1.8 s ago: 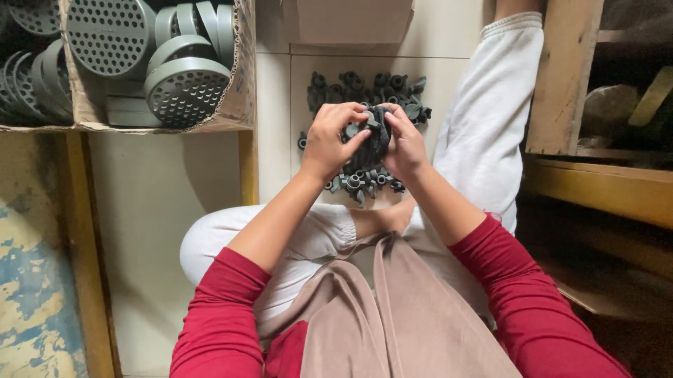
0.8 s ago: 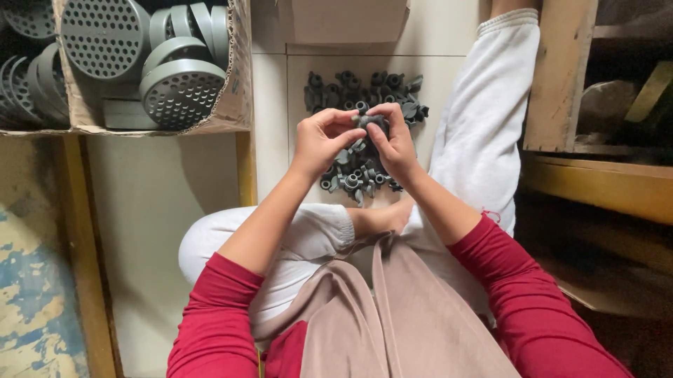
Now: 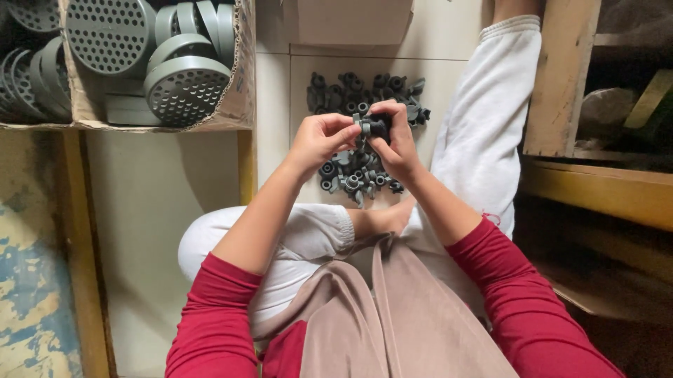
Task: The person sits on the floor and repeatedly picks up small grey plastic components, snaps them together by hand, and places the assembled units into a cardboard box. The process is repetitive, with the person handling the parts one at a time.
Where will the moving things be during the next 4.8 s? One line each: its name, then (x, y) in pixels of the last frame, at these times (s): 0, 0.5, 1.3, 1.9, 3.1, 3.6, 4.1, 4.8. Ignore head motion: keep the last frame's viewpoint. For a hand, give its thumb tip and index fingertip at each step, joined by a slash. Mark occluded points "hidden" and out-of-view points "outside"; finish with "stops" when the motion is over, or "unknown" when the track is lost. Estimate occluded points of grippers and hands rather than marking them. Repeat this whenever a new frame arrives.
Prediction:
dark grey cloth: (380, 128) (372, 137) (372, 21) (388, 117) (385, 142) (369, 152) (370, 146) (369, 125)
small grey plastic part: (364, 128) (357, 124) outside hidden hidden hidden hidden hidden
small grey plastic part: hidden hidden hidden hidden (375, 135) (350, 106) (359, 113) (351, 108)
left hand: (358, 129)/(359, 123) (358, 127)/(355, 101) (325, 160)/(313, 133) (320, 145)/(319, 142) (376, 146)/(377, 129) (343, 111)/(342, 98) (357, 119)/(352, 108) (343, 115)/(340, 104)
right hand: (371, 135)/(376, 113) (374, 126)/(372, 97) outside (387, 102)/(380, 77) (387, 106)/(377, 104) (363, 132)/(352, 124) (366, 118)/(359, 117) (359, 125)/(362, 114)

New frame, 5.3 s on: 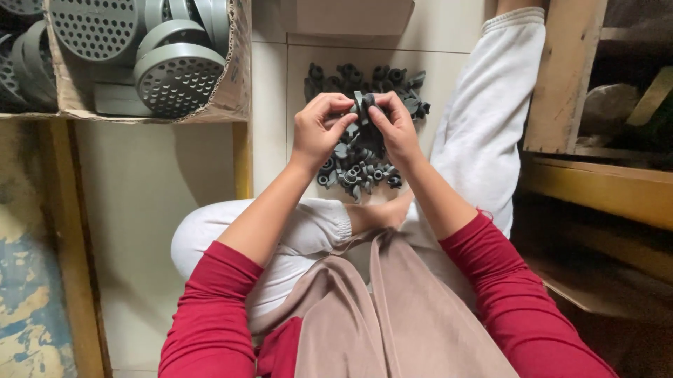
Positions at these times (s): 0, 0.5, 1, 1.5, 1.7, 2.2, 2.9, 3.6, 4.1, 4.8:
dark grey cloth: (369, 126) (369, 131) (368, 126) (383, 127) (371, 131) (374, 117) (380, 121) (376, 134) (376, 147) (392, 71)
small grey plastic part: (357, 107) (361, 105) (353, 102) (368, 107) (362, 104) (362, 107) (365, 111) (362, 107) (347, 100) (386, 27)
left hand: (355, 115)/(351, 103) (361, 118)/(358, 113) (354, 112)/(344, 106) (358, 116)/(354, 109) (364, 115)/(357, 110) (363, 119)/(353, 96) (366, 127)/(367, 99) (360, 119)/(357, 91) (347, 108)/(348, 84) (317, 167)/(307, 158)
right hand: (372, 107)/(371, 108) (381, 109)/(375, 105) (376, 108)/(375, 102) (390, 96)/(386, 97) (386, 103)/(378, 101) (373, 111)/(373, 102) (378, 106)/(378, 102) (369, 113)/(368, 106) (364, 132)/(359, 136) (403, 25)/(385, 21)

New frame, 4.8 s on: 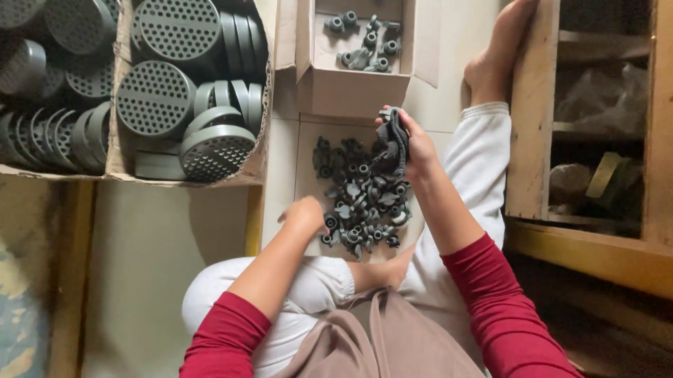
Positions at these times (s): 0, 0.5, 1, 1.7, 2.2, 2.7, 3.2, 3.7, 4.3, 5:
dark grey cloth: (391, 147) (385, 89) (391, 198) (372, 188) (369, 201) (371, 201) (371, 190) (375, 206) (380, 196) (378, 186)
small grey plastic part: (386, 113) (384, 50) hidden hidden hidden hidden hidden hidden hidden hidden
small grey plastic part: hidden hidden (327, 201) (355, 177) (359, 185) (368, 188) (363, 185) (370, 192) (368, 187) (359, 174)
left hand: (322, 226)/(313, 217) (325, 222)/(314, 209) (328, 208)/(320, 195) (352, 185)/(352, 168) (362, 194)/(370, 173) (371, 196)/(367, 179) (366, 197)/(361, 182) (370, 196)/(379, 186) (371, 191)/(374, 177) (354, 172)/(353, 163)
right hand: (400, 113)/(385, 109) (400, 45)/(383, 43) (385, 182)/(382, 178) (382, 177)/(373, 158) (381, 175)/(373, 175) (379, 177)/(372, 184) (371, 184)/(370, 181) (376, 180)/(371, 185) (383, 173)/(370, 174) (372, 187)/(379, 170)

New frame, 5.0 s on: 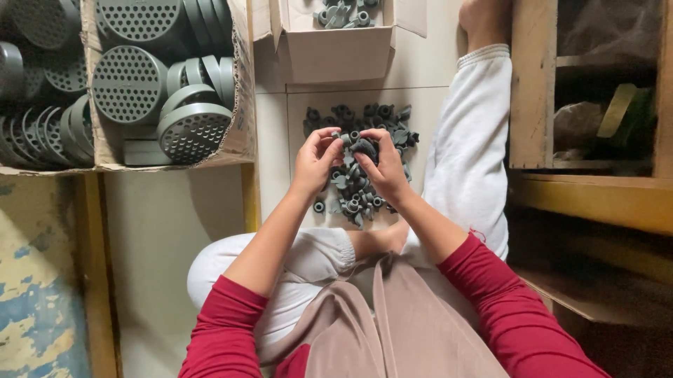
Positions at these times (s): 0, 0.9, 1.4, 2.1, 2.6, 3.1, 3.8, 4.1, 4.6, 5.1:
dark grey cloth: (365, 151) (362, 164) (370, 163) (369, 174) (376, 158) (370, 160) (366, 168) (372, 166) (373, 157) (372, 159)
small grey plastic part: (345, 141) (351, 164) (359, 155) (355, 153) (342, 152) (361, 163) (359, 163) (361, 158) (354, 158) (356, 156)
left hand: (340, 139)/(340, 130) (350, 151)/(351, 163) (366, 164)/(356, 149) (360, 158)/(352, 143) (349, 157)/(338, 141) (359, 170)/(362, 159) (359, 168)/(361, 152) (362, 166)/(360, 147) (363, 167)/(353, 153) (362, 164)/(353, 151)
right hand: (359, 153)/(364, 134) (355, 164)/(352, 151) (374, 140)/(362, 138) (364, 149)/(359, 146) (371, 143)/(370, 138) (364, 151)/(365, 145) (369, 145)/(362, 143) (384, 140)/(377, 141) (371, 143)/(369, 137) (378, 139)/(374, 135)

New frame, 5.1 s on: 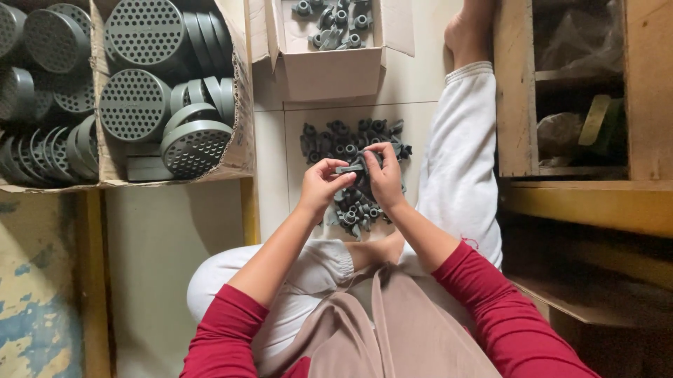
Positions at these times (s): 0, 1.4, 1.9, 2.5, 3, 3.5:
dark grey cloth: (366, 171) (372, 166) (367, 165) (362, 179) (359, 190) (363, 148)
small grey plastic part: (350, 168) (353, 163) (356, 164) (354, 163) (350, 158) (363, 112)
left hand: (357, 176)/(347, 164) (349, 164)/(351, 153) (355, 174)/(354, 162) (350, 168)/(346, 157) (347, 164)/(340, 153) (327, 160)/(324, 166)
right hand: (370, 151)/(367, 148) (371, 154)/(370, 152) (361, 157)/(362, 150) (368, 157)/(361, 153) (360, 157)/(347, 146) (369, 113)/(361, 119)

